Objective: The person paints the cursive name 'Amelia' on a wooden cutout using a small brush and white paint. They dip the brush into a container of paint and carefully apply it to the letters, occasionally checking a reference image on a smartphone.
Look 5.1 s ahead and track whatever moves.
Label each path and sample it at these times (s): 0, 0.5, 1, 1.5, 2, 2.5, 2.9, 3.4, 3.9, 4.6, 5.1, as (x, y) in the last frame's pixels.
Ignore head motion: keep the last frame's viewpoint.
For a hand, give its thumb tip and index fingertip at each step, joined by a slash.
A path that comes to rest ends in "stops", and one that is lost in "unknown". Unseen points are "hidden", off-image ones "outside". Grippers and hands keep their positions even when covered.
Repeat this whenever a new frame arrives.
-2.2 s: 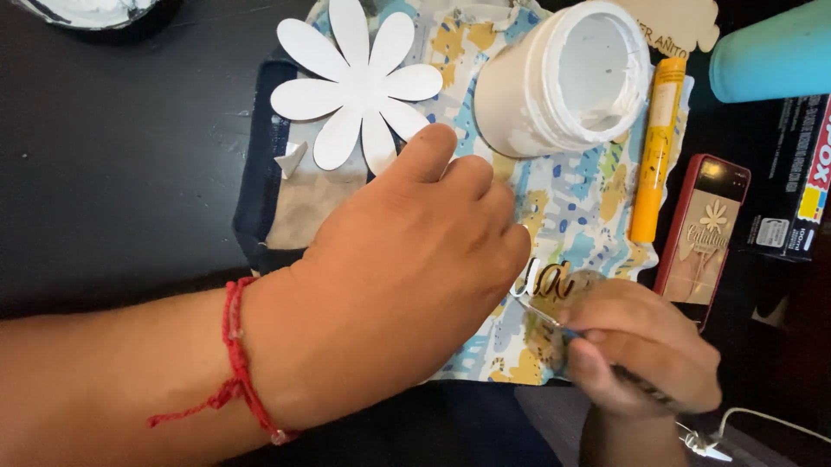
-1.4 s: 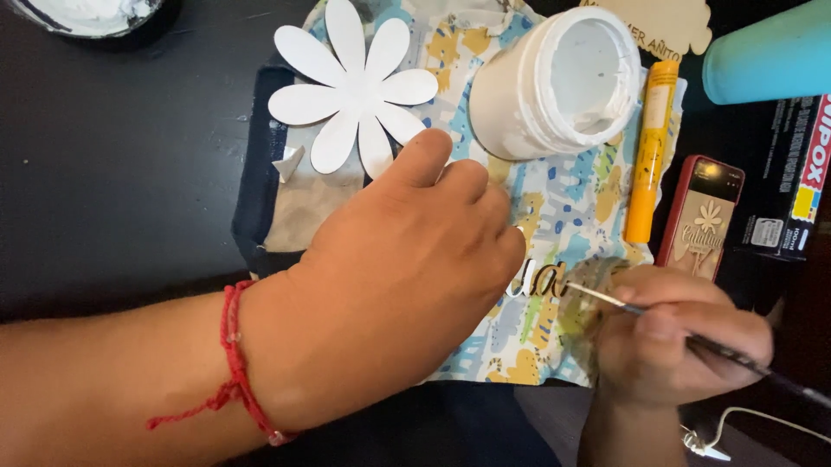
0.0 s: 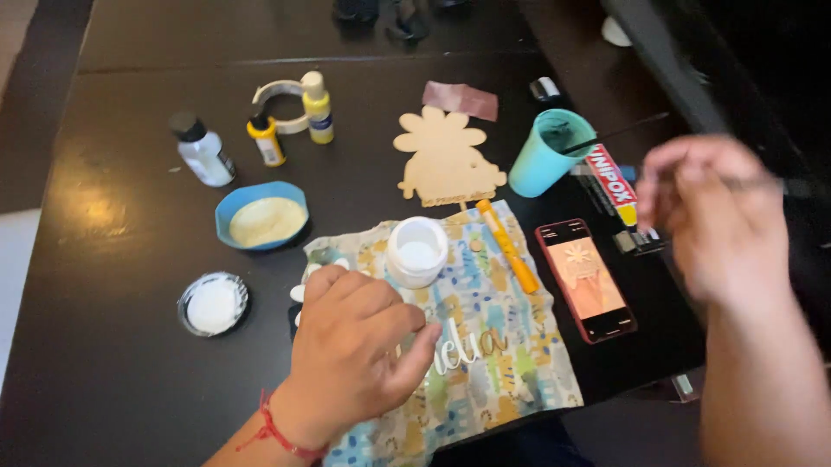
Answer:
thin black paintbrush with blue band: (740, 184) (596, 106) (582, 104) (685, 86) (673, 95) (647, 149) (539, 254) (433, 328) (423, 336) (422, 342) (423, 346)
left hand: (436, 325)/(411, 335) (440, 325)/(417, 335) (440, 327)/(415, 336) (438, 323)/(414, 336) (414, 304)/(391, 325) (331, 245)/(320, 269) (321, 244)/(321, 261) (311, 236)/(297, 251) (293, 243)/(281, 262) (285, 248)/(274, 268) (292, 248)/(280, 264)
right hand: (678, 164)/(647, 169) (574, 115)/(565, 128) (558, 114)/(569, 138) (636, 93)/(639, 96) (643, 93)/(640, 104) (635, 145)/(638, 144) (527, 260)/(530, 246) (408, 338)/(413, 328) (401, 349)/(403, 325) (401, 357)/(398, 314) (401, 362)/(395, 328)

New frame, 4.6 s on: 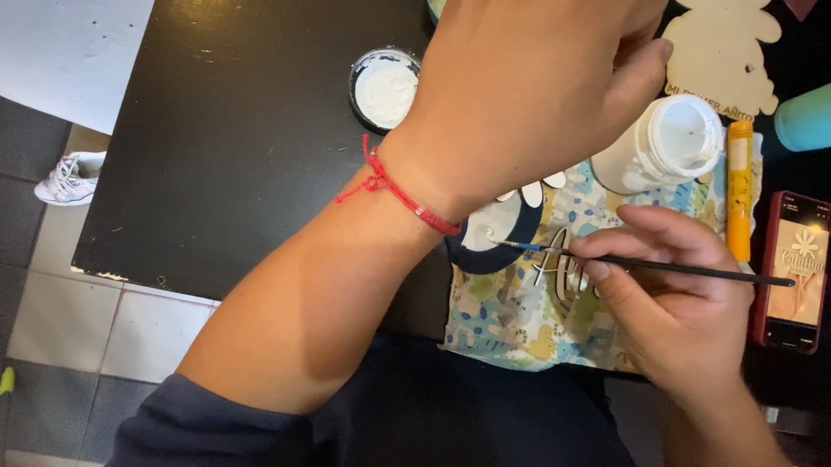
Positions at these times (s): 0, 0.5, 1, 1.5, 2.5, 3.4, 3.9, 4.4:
thin black paintbrush with blue band: (639, 262) (640, 268) (658, 250) (651, 256) (641, 280) (652, 274) (653, 277) (651, 284)
left hand: (621, 36)/(589, 61) (625, 43)/(597, 60) (628, 41)/(593, 62) (623, 44)/(590, 67) (614, 56)/(589, 70) (614, 60)/(586, 80) (619, 58)/(584, 81) (624, 59)/(586, 85)
right hand: (592, 265)/(623, 214) (589, 270)/(607, 229) (619, 248)/(643, 245) (617, 250)/(642, 249) (624, 285)/(621, 293) (623, 274)/(630, 282) (622, 269)/(637, 260) (627, 265)/(634, 276)

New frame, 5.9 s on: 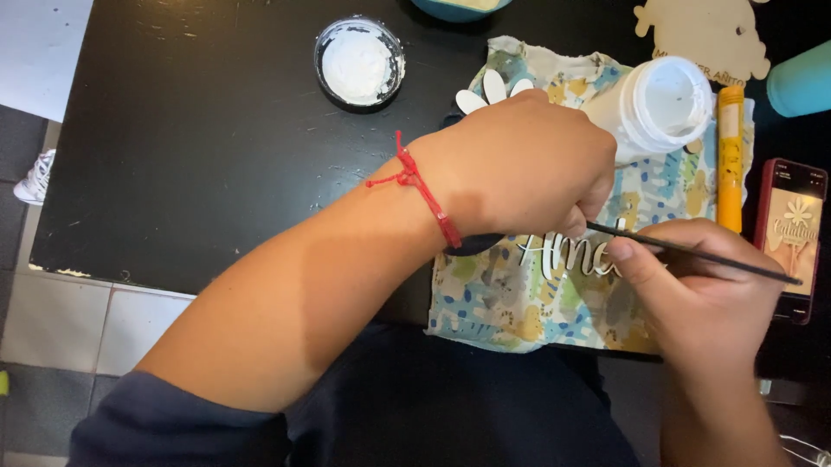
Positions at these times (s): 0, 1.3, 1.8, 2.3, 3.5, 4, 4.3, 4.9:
thin black paintbrush with blue band: (662, 244) (654, 252) (696, 258) (744, 254) outside (805, 137) (814, 132) (791, 139)
white paint jar: (652, 110) (652, 110) (652, 110) (652, 110) (665, 108) (662, 121) (661, 125) (653, 128)
left hand: (559, 218)/(546, 220) (561, 167)/(560, 181) (586, 232)/(564, 231) (659, 264)/(619, 270) (644, 170)/(678, 57) (658, 170)/(683, 77) stops
right hand: (614, 238)/(634, 240) (627, 216)/(619, 257) (666, 218)/(645, 250) (701, 267)/(717, 233) (806, 131)/outside (759, 108)/(771, 118) (759, 107)/(786, 108) (748, 110)/(761, 120)

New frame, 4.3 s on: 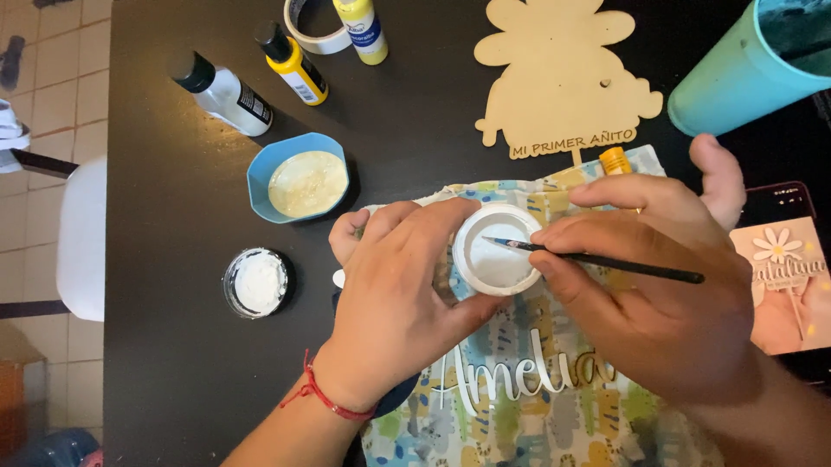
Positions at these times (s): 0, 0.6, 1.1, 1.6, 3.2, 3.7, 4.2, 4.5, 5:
thin black paintbrush with blue band: (593, 259) (583, 265) (597, 262) (611, 266) hidden outside (796, 429) (796, 446) outside
white paint jar: (497, 252) (498, 251) (500, 251) (501, 251) (508, 265) stops
left hand: (507, 301)/(475, 220) (505, 300)/(475, 221) (507, 296)/(479, 222) (508, 295)/(477, 219) (430, 265)/(427, 265) (466, 283)/(456, 295) (485, 322)/(467, 328) (490, 329)/(468, 332) (488, 317)/(465, 321)
right hand: (533, 247)/(552, 245) (531, 247)/(545, 255) (536, 245)/(554, 243) (547, 248)/(563, 243) (503, 82)/(497, 65) outside (724, 421)/(765, 398) (682, 428)/(705, 418) (655, 435)/(687, 436)

